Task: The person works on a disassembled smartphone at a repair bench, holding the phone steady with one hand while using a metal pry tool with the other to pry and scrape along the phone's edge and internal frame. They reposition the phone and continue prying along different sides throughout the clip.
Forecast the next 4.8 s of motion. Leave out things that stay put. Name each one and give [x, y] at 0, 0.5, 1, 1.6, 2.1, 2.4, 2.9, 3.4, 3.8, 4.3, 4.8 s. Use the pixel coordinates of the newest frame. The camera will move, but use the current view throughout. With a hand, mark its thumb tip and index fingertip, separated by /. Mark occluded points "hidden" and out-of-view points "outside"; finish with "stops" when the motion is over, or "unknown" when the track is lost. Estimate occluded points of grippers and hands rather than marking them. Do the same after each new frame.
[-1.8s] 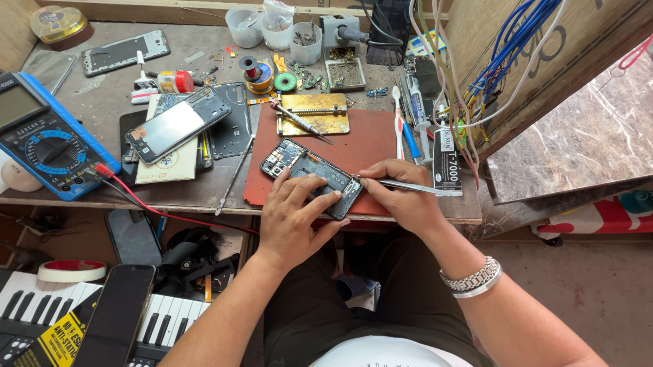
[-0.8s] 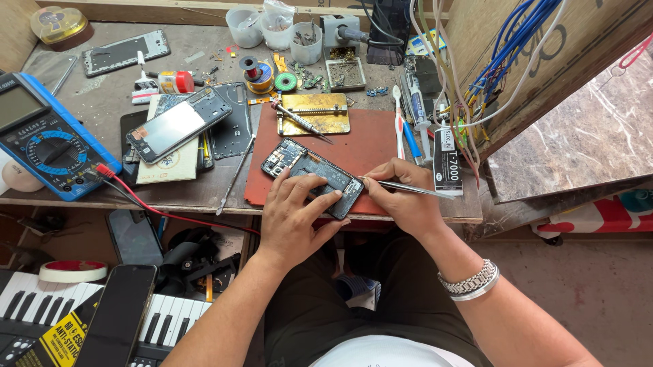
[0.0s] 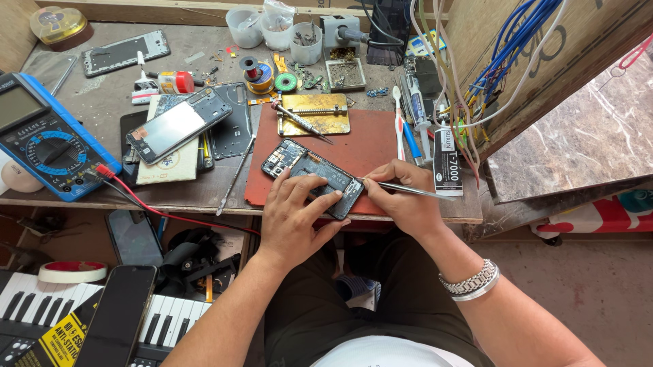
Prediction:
metal tweezers used as a pry tool: [407, 189] [407, 189] [405, 194] [409, 191] [408, 199] [408, 206] [405, 205] [408, 206] [404, 206] [397, 217] [401, 212]
right hand: [368, 181]/[374, 181] [367, 180]/[374, 181] [366, 182]/[373, 183] [368, 182]/[372, 182] [368, 191]/[373, 186] [374, 194]/[375, 189] [375, 194]/[370, 188] [377, 194]/[374, 188] [374, 194]/[372, 188] stops

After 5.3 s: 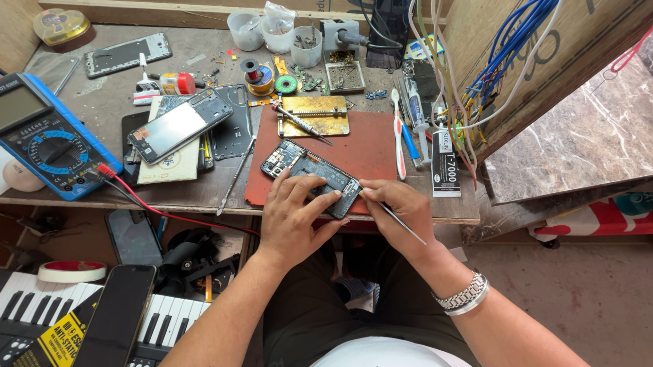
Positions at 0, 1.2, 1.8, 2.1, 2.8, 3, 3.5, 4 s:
metal tweezers used as a pry tool: [395, 216] [400, 206] [395, 201] [394, 199] [396, 194] [396, 194] [407, 188] [406, 189]
left hand: [340, 221]/[337, 194] [340, 221]/[337, 194] [339, 220]/[337, 193] [340, 220]/[336, 193] [340, 221]/[336, 192] [343, 220]/[334, 190] [349, 178]/[348, 172] [345, 177]/[342, 172]
right hand: [367, 196]/[367, 191] [370, 193]/[370, 189] [363, 188]/[366, 184] [362, 186]/[362, 184] [361, 184]/[365, 181] [364, 185]/[369, 174] [375, 176]/[380, 170] [373, 176]/[377, 170]

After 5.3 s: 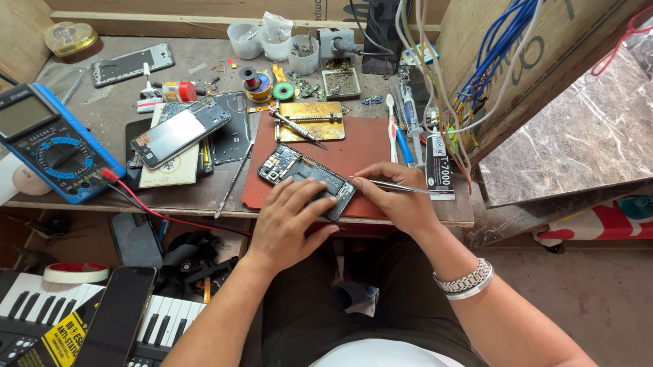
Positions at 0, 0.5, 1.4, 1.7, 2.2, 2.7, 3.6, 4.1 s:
metal tweezers used as a pry tool: [396, 187] [397, 186] [393, 172] [384, 171] [388, 176] [386, 176] [391, 188] [397, 190]
right hand: [360, 182]/[359, 177] [362, 182]/[361, 178] [352, 175]/[356, 172] [355, 175]/[358, 175] [351, 175]/[352, 173] [348, 178]/[346, 172] [358, 183]/[361, 177] [360, 184]/[364, 180]

